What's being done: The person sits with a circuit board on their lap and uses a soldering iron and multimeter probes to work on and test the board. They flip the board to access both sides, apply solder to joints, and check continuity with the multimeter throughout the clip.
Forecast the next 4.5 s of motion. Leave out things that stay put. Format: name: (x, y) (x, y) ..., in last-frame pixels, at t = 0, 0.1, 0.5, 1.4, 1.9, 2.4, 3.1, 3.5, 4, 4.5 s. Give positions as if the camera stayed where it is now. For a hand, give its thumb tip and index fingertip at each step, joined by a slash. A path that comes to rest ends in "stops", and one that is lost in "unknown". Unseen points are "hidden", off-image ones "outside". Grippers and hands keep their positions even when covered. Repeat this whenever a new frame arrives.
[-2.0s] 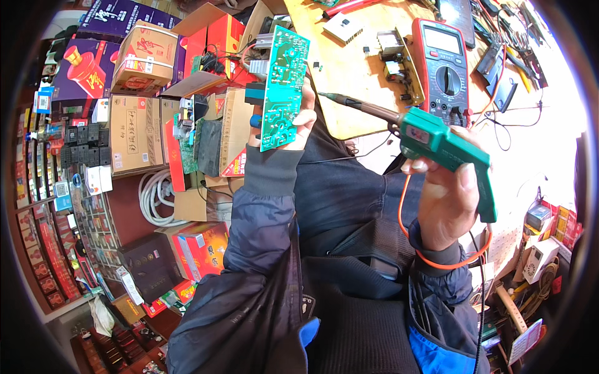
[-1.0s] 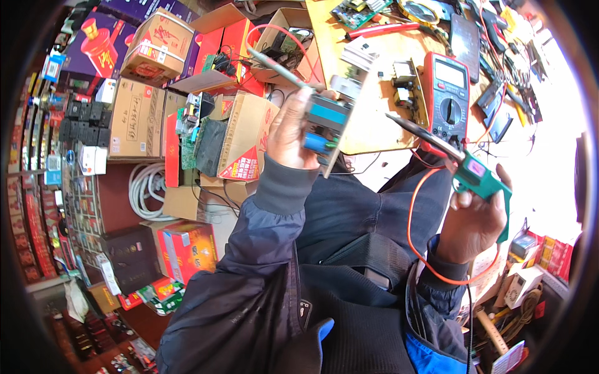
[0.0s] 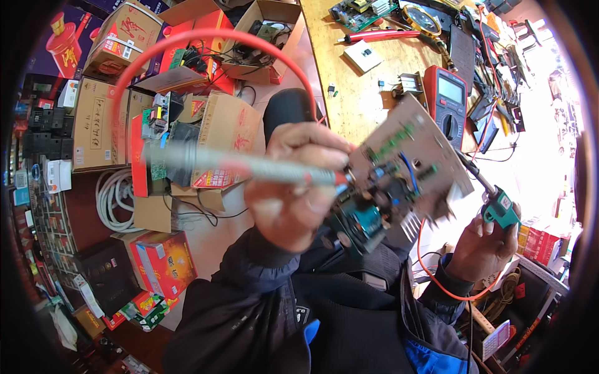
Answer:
green circuit board: (393, 178) (367, 155) (256, 115) (274, 107) (277, 100) (283, 94) (286, 94) (285, 94) (284, 94) (280, 99)
green soldering gun: (500, 208) (491, 209) (439, 215) (413, 182) (404, 193) (406, 195) (410, 193) (412, 194) (414, 196) (414, 200)
grey multimeter probe with red lead: (257, 168) (253, 116) hidden hidden hidden hidden hidden hidden hidden hidden
left hand: (331, 187)/(339, 153) (283, 150)/(313, 131) (237, 121)/(260, 92) (260, 113)/(281, 86) (255, 114)/(279, 82) (266, 111)/(286, 80) (272, 108)/(287, 84) (270, 108)/(287, 82) (269, 109)/(288, 83) (263, 115)/(292, 82)
right hand: (514, 231)/(512, 200) (509, 233)/(507, 199) (460, 258)/(471, 206) (445, 202)/(435, 169) (433, 224)/(435, 181) (427, 233)/(437, 189) (436, 229)/(440, 185) (438, 229)/(441, 186) (438, 232)/(443, 188) (440, 234)/(446, 190)

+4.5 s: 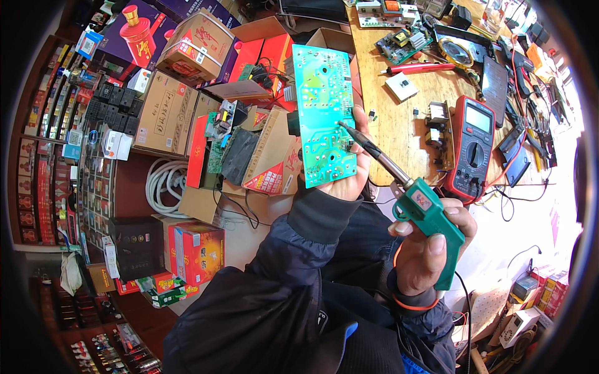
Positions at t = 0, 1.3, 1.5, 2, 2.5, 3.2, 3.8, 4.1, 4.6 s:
green circuit board: (325, 115) (324, 117) (324, 117) (327, 118) (332, 118) (434, 195) (438, 222) (439, 224) (442, 227)
green soldering gun: (423, 208) (425, 211) (425, 212) (438, 214) (454, 222) (529, 215) (516, 164) (515, 167) (517, 174)
grey multimeter probe with red lead: hidden hidden hidden hidden hidden (369, 122) (402, 149) (399, 150) (407, 158)
left hand: (310, 126)/(335, 102) (319, 119)/(339, 104) (319, 119)/(338, 104) (321, 122)/(338, 104) (317, 122)/(344, 103) (402, 181)/(406, 158) (415, 204)/(421, 184) (413, 205)/(422, 187) (419, 210)/(427, 193)
right hand: (443, 241)/(456, 204) (445, 244)/(458, 208) (444, 247)/(457, 210) (458, 251)/(470, 210) (475, 256)/(484, 217) (540, 258)/(544, 223) (537, 217)/(532, 173) (537, 224)/(531, 174) (537, 236)/(535, 186)

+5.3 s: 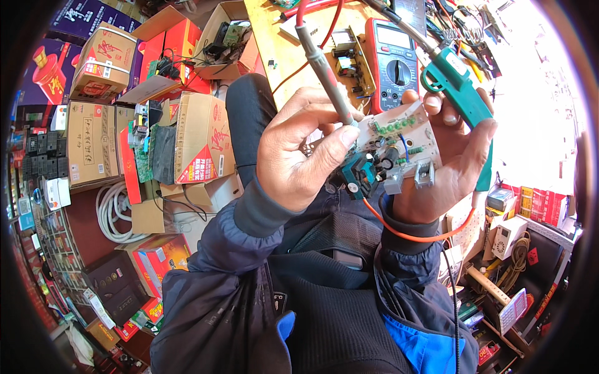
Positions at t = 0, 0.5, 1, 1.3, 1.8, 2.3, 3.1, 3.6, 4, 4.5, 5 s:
green circuit board: (379, 152) (380, 152) (380, 153) (376, 150) (342, 138) (201, 115) (210, 120) stops
green soldering gun: (453, 79) (450, 80) (448, 80) (442, 77) (444, 64) (419, 149) (331, 177) (326, 176) stops
grey multimeter probe with red lead: (327, 78) (330, 74) (348, 76) (331, 74) (265, 69) (197, 63) (209, 66) (214, 65) (215, 64) (217, 65) (221, 65)
left hand: (350, 134)/(354, 119) (351, 130)/(352, 121) (358, 130)/(353, 124) (349, 123)/(346, 117) (293, 111)/(301, 101) (185, 114)/(216, 78) (214, 92)/(226, 88) (208, 95)/(229, 82) (208, 96)/(229, 82) (213, 93)/(230, 83) (216, 90)/(230, 81)
right hand: (498, 137)/(476, 87) (498, 137)/(477, 89) (499, 145)/(477, 91) (494, 133)/(471, 84) (504, 157)/(490, 86) (452, 219)/(461, 155) (347, 225)/(371, 178) (347, 223)/(369, 176) (348, 231)/(368, 177) (346, 223)/(369, 179) (346, 225)/(369, 180)

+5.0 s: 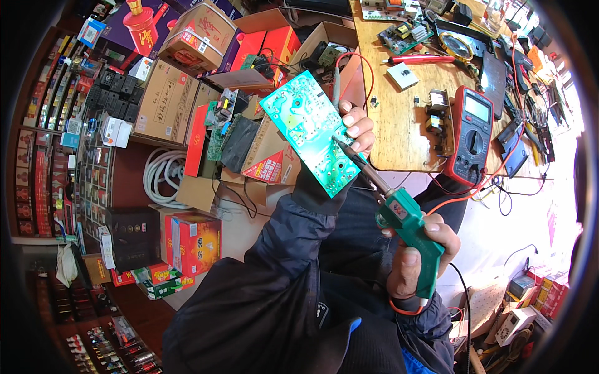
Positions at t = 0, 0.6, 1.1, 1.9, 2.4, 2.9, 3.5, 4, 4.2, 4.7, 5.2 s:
green circuit board: (312, 132) (311, 133) (312, 132) (371, 187) (365, 202) (300, 207) (265, 163) (295, 209) (298, 215) (303, 236) (293, 219)
green soldering gun: (402, 213) (403, 214) (403, 213) (504, 219) (509, 225) (497, 227) (493, 223) (502, 223) stops
grey multimeter probe with red lead: (337, 88) (337, 89) (337, 89) (376, 92) (382, 98) (320, 99) (297, 85) (365, 130) (373, 140) (389, 176) (366, 143)
left hand: (325, 107)/(342, 105) (326, 107)/(343, 102) (325, 107)/(342, 100) (370, 139)/(378, 130) (362, 157)/(372, 143) (309, 146)/(333, 137) (286, 123)/(307, 125) (323, 173)/(343, 166) (328, 186)/(350, 174) (334, 209)/(347, 198) (315, 184)/(332, 178)
right hand: (406, 256)/(433, 225) (407, 256)/(435, 224) (411, 255)/(437, 222) (510, 267)/(522, 234) (513, 271)/(526, 236) (503, 279)/(516, 242) (501, 272)/(513, 236) (508, 265)/(518, 234) (513, 266)/(521, 237) stops

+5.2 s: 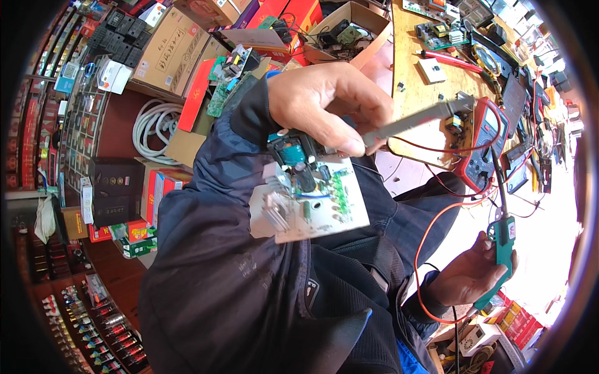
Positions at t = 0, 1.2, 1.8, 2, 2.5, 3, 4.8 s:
green circuit board: (316, 187) (324, 109) (324, 110) (325, 111) (324, 112) (325, 113) (450, 198)
green soldering gun: (503, 235) (415, 198) (411, 202) (411, 202) (414, 206) (413, 206) (514, 167)
grey multimeter probe with red lead: (410, 122) (354, 70) (356, 74) (357, 74) (360, 75) (360, 77) (433, 102)
left hand: (351, 151)/(364, 149) (335, 86)/(355, 88) (349, 86)/(357, 90) (350, 87)/(358, 92) (350, 89)/(362, 92) (348, 90)/(375, 78) (438, 157)/(441, 125)
right hand: (504, 275)/(515, 250) (423, 243)/(445, 205) (413, 242)/(442, 214) (412, 244)/(442, 216) (414, 248)/(444, 218) (416, 250)/(445, 219) (519, 226)/(528, 195)

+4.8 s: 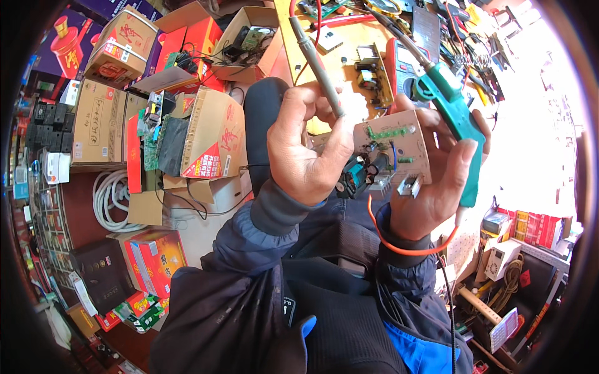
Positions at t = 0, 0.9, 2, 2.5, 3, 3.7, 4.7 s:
green circuit board: (379, 156) (396, 173) (399, 175) (401, 177) (403, 173) (405, 170) (408, 164)
green soldering gun: (442, 92) (442, 110) (441, 110) (443, 113) (457, 115) (457, 114) (463, 107)
grey multimeter probe with red lead: (318, 70) (356, 98) (362, 89) (363, 87) (329, 104) (334, 209) (328, 198)
left hand: (348, 121)/(337, 88) (376, 138)/(373, 134) (384, 135)/(374, 134) (388, 137)/(379, 133) (369, 152)/(360, 131) (374, 195)/(362, 185) (367, 178)/(347, 176)
right hand: (474, 149)/(473, 112) (475, 153)/(461, 118) (473, 149)/(449, 123) (474, 147)/(446, 134) (486, 159)/(470, 130) (488, 158)/(461, 129) (494, 157)/(474, 122)

